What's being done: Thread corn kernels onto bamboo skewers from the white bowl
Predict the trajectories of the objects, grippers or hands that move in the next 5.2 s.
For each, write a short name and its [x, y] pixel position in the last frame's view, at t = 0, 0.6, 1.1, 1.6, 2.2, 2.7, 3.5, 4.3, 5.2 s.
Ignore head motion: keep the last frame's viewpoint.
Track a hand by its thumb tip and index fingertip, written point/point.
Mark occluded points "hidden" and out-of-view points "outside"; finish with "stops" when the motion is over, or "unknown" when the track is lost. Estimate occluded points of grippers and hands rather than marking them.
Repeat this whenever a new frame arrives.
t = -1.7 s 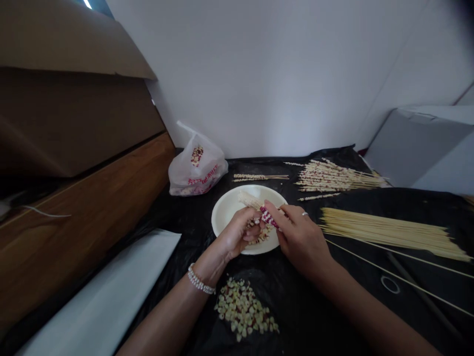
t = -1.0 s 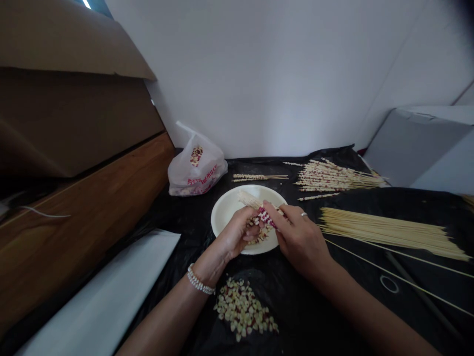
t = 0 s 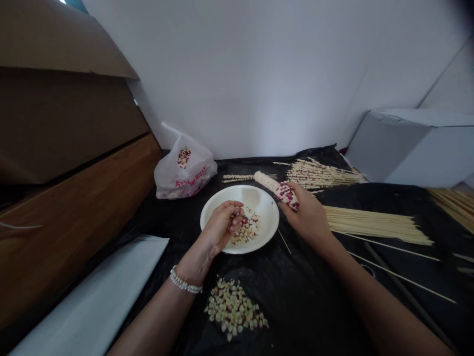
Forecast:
partly shelled purple and white corn cob: [278, 190] [285, 199] stops
bamboo skewer with a few kernels: [281, 236] [281, 236] [278, 203] [267, 209] [267, 206] [261, 206] [263, 200] [263, 190] [236, 223]
left hand: [242, 212]/[242, 206] [251, 211]/[254, 206] [239, 213]/[244, 213] [243, 235]/[246, 232] [244, 223]/[242, 222] [244, 218]/[247, 216] [239, 216]/[245, 221] [241, 213]/[244, 209] [219, 188]/[220, 188]
right hand: [283, 202]/[286, 185] [287, 211]/[287, 210] [288, 216]/[285, 215] [281, 211]/[277, 211] [278, 212]/[275, 212] [278, 212]/[275, 211] [277, 210]/[272, 207] [268, 210]/[273, 221] [240, 243]/[248, 262]

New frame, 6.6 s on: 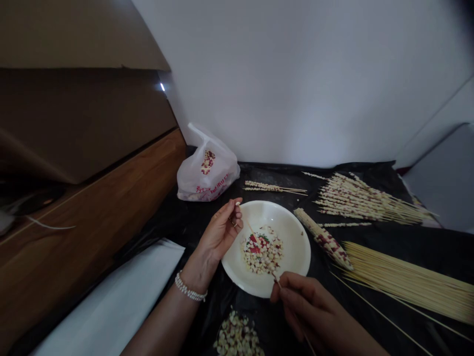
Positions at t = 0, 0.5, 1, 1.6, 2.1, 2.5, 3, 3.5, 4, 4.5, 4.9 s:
bamboo skewer with a few kernels: [273, 273] [275, 271] [279, 262] [286, 253] [291, 245] [289, 248] [287, 259] [280, 274] [278, 276] stops
left hand: [235, 203]/[240, 201] [236, 206]/[238, 204] [249, 215]/[248, 214] [274, 235]/[272, 236] [267, 262]/[265, 245] [260, 258]/[261, 259] [256, 221]/[256, 218] [244, 212]/[242, 206] [242, 210]/[239, 206] [245, 209]/[240, 207] [247, 210]/[243, 209]
right hand: [275, 285]/[272, 306] [277, 280]/[273, 301] [288, 272]/[279, 286] [304, 269]/[290, 257] [305, 265]/[294, 252] [304, 266]/[292, 253] [290, 266]/[285, 280] [281, 289]/[281, 303] [277, 292]/[278, 306] [280, 294]/[280, 306] [278, 291]/[277, 304]

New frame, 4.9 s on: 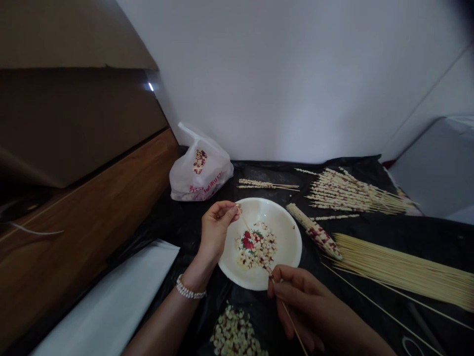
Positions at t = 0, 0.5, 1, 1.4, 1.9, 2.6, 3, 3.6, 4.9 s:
bamboo skewer with a few kernels: [268, 270] [274, 264] [276, 257] [274, 264] [269, 271] [269, 271] [269, 272] [268, 272] [269, 266]
left hand: [239, 207]/[235, 206] [256, 220]/[253, 217] [257, 221]/[256, 216] [239, 210]/[236, 201] [234, 205]/[230, 198] [234, 206]/[232, 198] [234, 205]/[231, 198] [236, 205]/[234, 198] [247, 213]/[250, 213]
right hand: [269, 283]/[269, 295] [272, 267]/[272, 280] [272, 261]/[276, 275] [271, 271]/[275, 286] [267, 282]/[272, 296] [268, 281]/[270, 294] [269, 281]/[270, 294] [266, 278]/[270, 293] [266, 272]/[272, 287]

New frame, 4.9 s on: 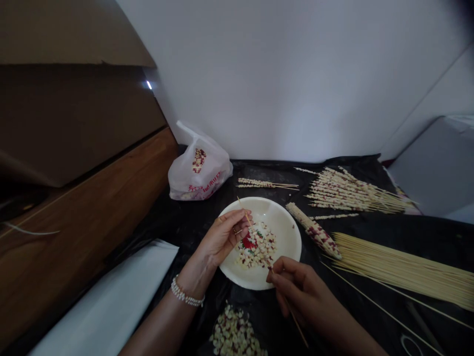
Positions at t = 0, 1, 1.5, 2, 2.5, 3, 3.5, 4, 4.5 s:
bamboo skewer with a few kernels: [269, 266] [276, 255] [275, 255] [274, 260] [268, 273] [268, 273] [275, 269] stops
small handful of corn kernels: hidden hidden [252, 235] [241, 222] [231, 223] [229, 222] stops
left hand: [246, 212]/[249, 213] [252, 262]/[251, 244] [255, 236]/[258, 237] [243, 215]/[242, 214] [233, 208]/[237, 203] stops
right hand: [266, 272]/[272, 287] [273, 261]/[276, 274] [271, 263]/[275, 275] [272, 267]/[274, 280] [265, 283]/[272, 297] [265, 285]/[271, 298] [277, 279]/[275, 293] [279, 274]/[273, 293] [274, 274]/[272, 293]

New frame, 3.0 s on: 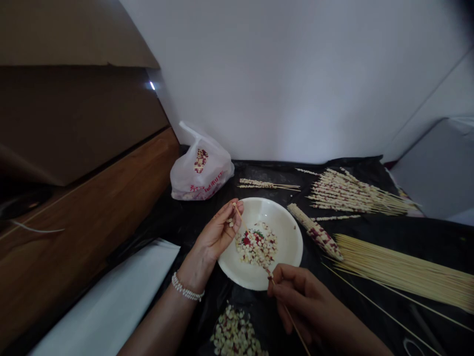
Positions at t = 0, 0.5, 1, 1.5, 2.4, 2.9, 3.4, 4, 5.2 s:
bamboo skewer with a few kernels: [270, 273] [277, 270] [279, 268] [276, 267] [275, 266] [281, 257] [277, 264] [272, 270] [272, 270]
small handful of corn kernels: [230, 222] [229, 224] [227, 224] [228, 222] [242, 232] [244, 232] [238, 229] [229, 223] hidden
left hand: [233, 207]/[236, 201] [235, 207]/[236, 202] [236, 209]/[238, 205] [234, 208]/[236, 204] [253, 221]/[250, 219] [250, 228]/[254, 214] [245, 216]/[246, 210] [235, 209]/[236, 200] [238, 209]/[239, 203]
right hand: [266, 286]/[273, 299] [278, 279]/[277, 293] [280, 274]/[275, 293] [276, 274]/[273, 294] [271, 270]/[273, 289] [276, 262]/[275, 278] [274, 269]/[272, 286] [271, 277]/[269, 296] [270, 275]/[268, 293]

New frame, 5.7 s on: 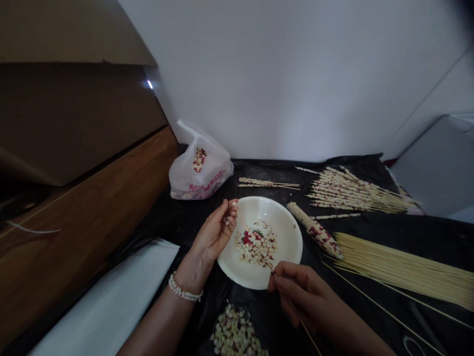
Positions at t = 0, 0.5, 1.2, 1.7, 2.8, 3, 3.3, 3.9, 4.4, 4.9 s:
small handful of corn kernels: [229, 221] [229, 221] [232, 224] [243, 232] [228, 220] stops
left hand: [227, 203]/[235, 201] [231, 206]/[234, 203] [236, 208]/[239, 206] [252, 214]/[255, 215] [231, 207]/[231, 199] [231, 206]/[231, 199] [231, 207]/[231, 199] [233, 206]/[233, 199] [231, 204]/[235, 202] [238, 208]/[239, 207]

